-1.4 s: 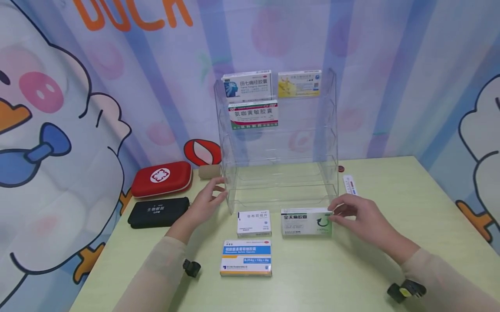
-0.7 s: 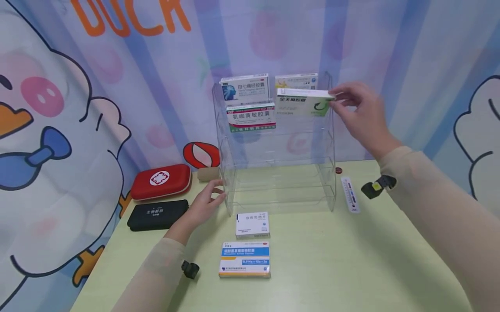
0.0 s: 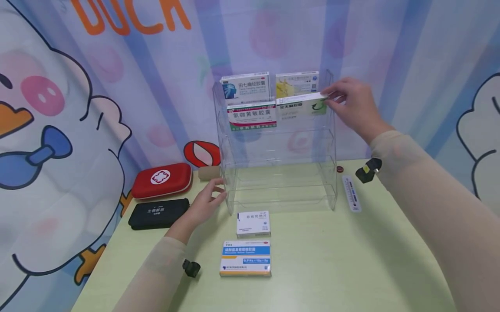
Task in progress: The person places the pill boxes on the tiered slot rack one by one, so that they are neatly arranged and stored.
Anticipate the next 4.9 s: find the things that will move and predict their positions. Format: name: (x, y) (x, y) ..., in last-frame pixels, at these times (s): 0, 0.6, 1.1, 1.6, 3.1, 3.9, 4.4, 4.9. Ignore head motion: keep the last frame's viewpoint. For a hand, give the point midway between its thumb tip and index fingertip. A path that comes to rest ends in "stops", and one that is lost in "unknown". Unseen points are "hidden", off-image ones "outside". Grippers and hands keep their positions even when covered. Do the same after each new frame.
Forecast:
blue, white and orange pill box: (245, 258) (245, 258) (245, 258) (245, 258) (252, 256) (258, 143) (249, 142) (247, 144)
right hand: (318, 103) (315, 109) (297, 160) (268, 226) (266, 235) (275, 141) (264, 137) (267, 148)

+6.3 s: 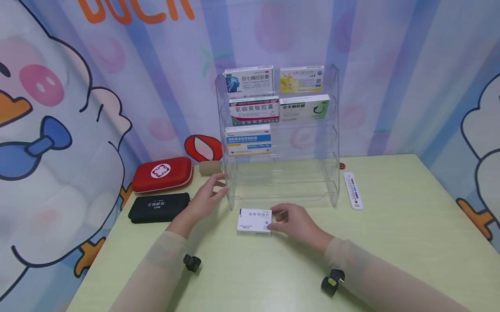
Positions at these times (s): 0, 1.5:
small white pill box: (255, 221) (302, 125)
right hand: (267, 215) (312, 125)

